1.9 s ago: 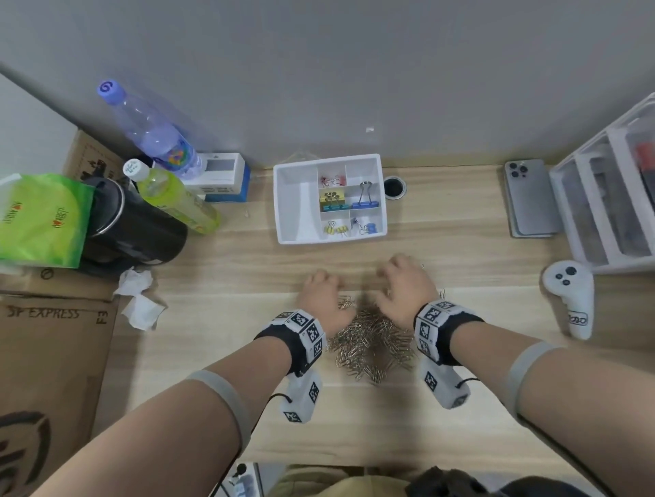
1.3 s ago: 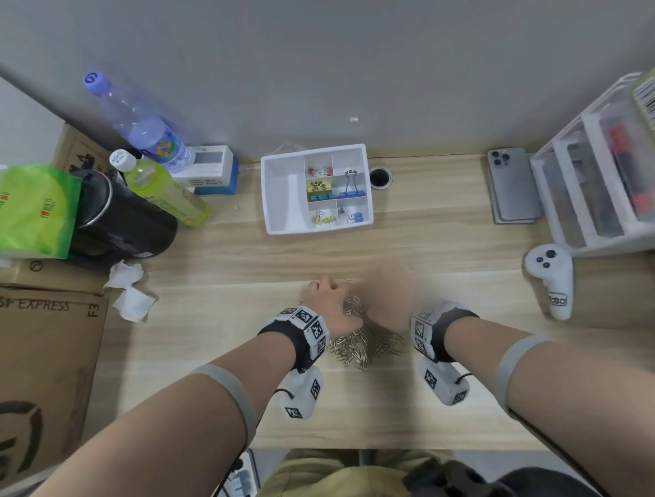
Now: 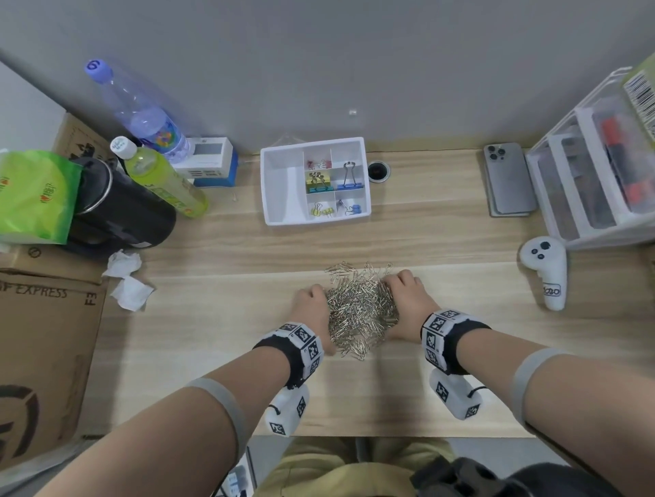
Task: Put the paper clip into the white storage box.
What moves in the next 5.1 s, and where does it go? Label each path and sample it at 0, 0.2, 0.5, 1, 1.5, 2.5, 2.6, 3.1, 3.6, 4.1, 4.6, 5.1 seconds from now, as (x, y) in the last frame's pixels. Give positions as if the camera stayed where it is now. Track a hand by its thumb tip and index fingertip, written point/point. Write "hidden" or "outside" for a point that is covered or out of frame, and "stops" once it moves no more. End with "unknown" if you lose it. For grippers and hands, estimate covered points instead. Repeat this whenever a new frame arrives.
white compartment storage box: (315, 181) (315, 181) (315, 181) (315, 180) (285, 250) (285, 300) (289, 299) (295, 297) (296, 296) (295, 295) (293, 296) (283, 298)
bunch of silver paper clips: (359, 309) (363, 308) (359, 305) (354, 313) (354, 313) (351, 312) (352, 312) (360, 317) (365, 317) (326, 321) (292, 332) (360, 320)
left hand: (338, 351)/(323, 300) (342, 339)/(335, 296) (340, 333)/(323, 282) (279, 280)/(266, 268) (247, 257)/(226, 248) (251, 310)/(238, 306) (251, 309)/(242, 305) (254, 302)/(251, 310) (255, 301)/(249, 305) (255, 300)/(250, 303) (255, 299)/(250, 305) (242, 300)/(237, 305)
right hand: (382, 337)/(383, 277) (377, 327)/(378, 276) (373, 287)/(375, 251) (335, 251)/(329, 212) (326, 277)/(317, 257) (362, 350)/(355, 267) (358, 351)/(351, 269) (362, 315)/(341, 293) (365, 303)/(350, 287) (326, 332)/(314, 320) (319, 325)/(294, 321) (343, 297)/(339, 256)

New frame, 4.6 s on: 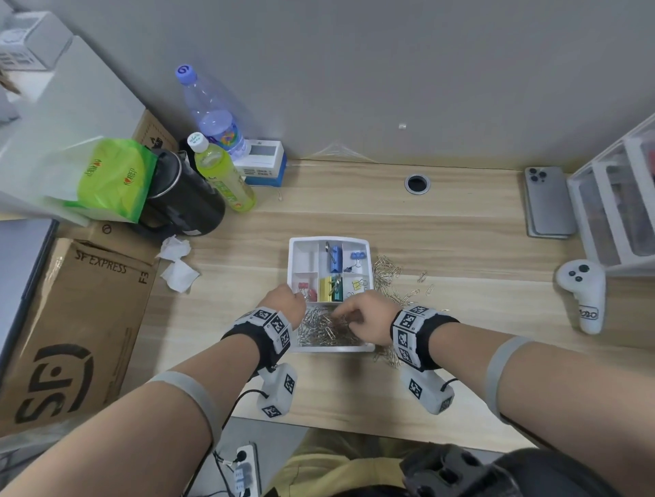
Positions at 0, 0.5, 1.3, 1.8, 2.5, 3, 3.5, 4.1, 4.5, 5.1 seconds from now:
bunch of silver paper clips: (330, 326) (394, 322) (390, 329) (387, 331) (386, 331) (393, 333) (347, 324) (402, 337) stops
left hand: (296, 292)/(289, 297) (285, 291)/(277, 297) (289, 292)/(280, 295) (291, 295)/(282, 299) (293, 300)/(286, 305) (292, 300)/(282, 303) (293, 304)/(284, 305) (292, 303)/(287, 308) stops
right hand: (355, 322)/(331, 317) (379, 299)/(377, 260) (411, 367)/(383, 296) (393, 368)/(376, 296) (393, 331)/(378, 321) (402, 323)/(391, 325) (343, 329)/(340, 325) (412, 298)/(411, 273) (410, 317)/(405, 302) (422, 332)/(411, 313)

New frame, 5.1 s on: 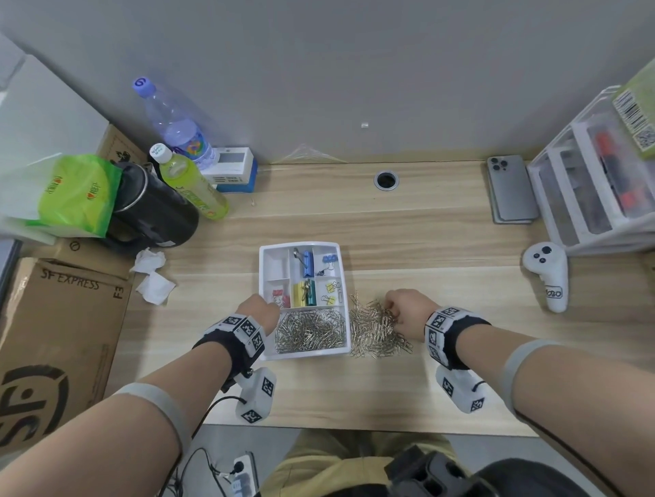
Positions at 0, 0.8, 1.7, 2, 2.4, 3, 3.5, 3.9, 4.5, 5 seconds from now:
bunch of silver paper clips: (376, 328) (366, 325) (371, 322) (375, 315) (331, 327) (378, 333) (378, 333) (373, 330) (369, 326) (365, 321)
right hand: (398, 324)/(387, 307) (359, 353)/(357, 297) (370, 320)/(363, 315) (369, 320)/(362, 315) (323, 338)/(317, 326) (405, 306)/(417, 284) (396, 318)/(398, 295) (386, 344)/(382, 322) (365, 356)/(365, 306) (357, 346)/(359, 303)

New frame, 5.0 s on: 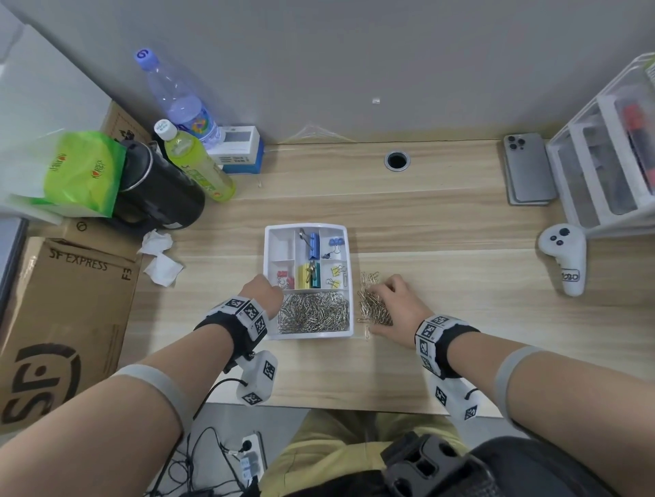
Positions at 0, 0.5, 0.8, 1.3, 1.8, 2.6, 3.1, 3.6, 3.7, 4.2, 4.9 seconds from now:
bunch of silver paper clips: (375, 304) (371, 302) (378, 305) (376, 305) (372, 301) (369, 301) (379, 298) (327, 311) (325, 312) (380, 301) (369, 300)
right hand: (367, 329)/(369, 286) (364, 321)/(362, 290) (379, 336)/(379, 275) (376, 330)/(373, 282) (369, 324)/(365, 281) (370, 307)/(362, 303) (373, 302)/(368, 301) (332, 318)/(313, 317) (341, 312)/(316, 316) (393, 327)/(377, 270) (358, 320)/(358, 276)

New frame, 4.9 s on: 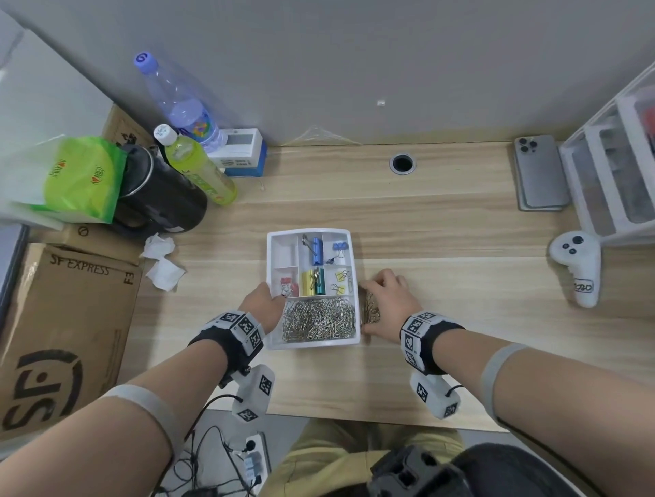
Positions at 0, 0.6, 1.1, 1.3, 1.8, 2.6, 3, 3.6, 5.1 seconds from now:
bunch of silver paper clips: (372, 307) (371, 304) (381, 313) (380, 311) (380, 310) (380, 304) (352, 304) (384, 312) (377, 310)
right hand: (361, 328)/(361, 283) (369, 310)/(366, 304) (373, 340)/(368, 289) (372, 332)/(369, 295) (373, 320)/(369, 302) (381, 311)/(371, 311) (346, 314)/(340, 311) (387, 327)/(385, 279) (378, 315)/(371, 316)

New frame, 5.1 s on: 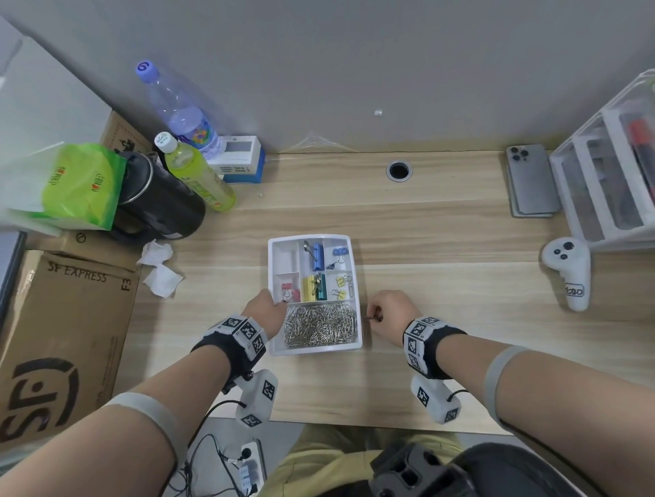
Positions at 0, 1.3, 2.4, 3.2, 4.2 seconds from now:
bunch of silver paper clips: (376, 316) (383, 319) (378, 312) (370, 326) (368, 328)
right hand: (376, 320)/(370, 322) (387, 324)/(384, 311) (379, 315)/(372, 316) (366, 333)/(368, 332) (381, 328)/(366, 328)

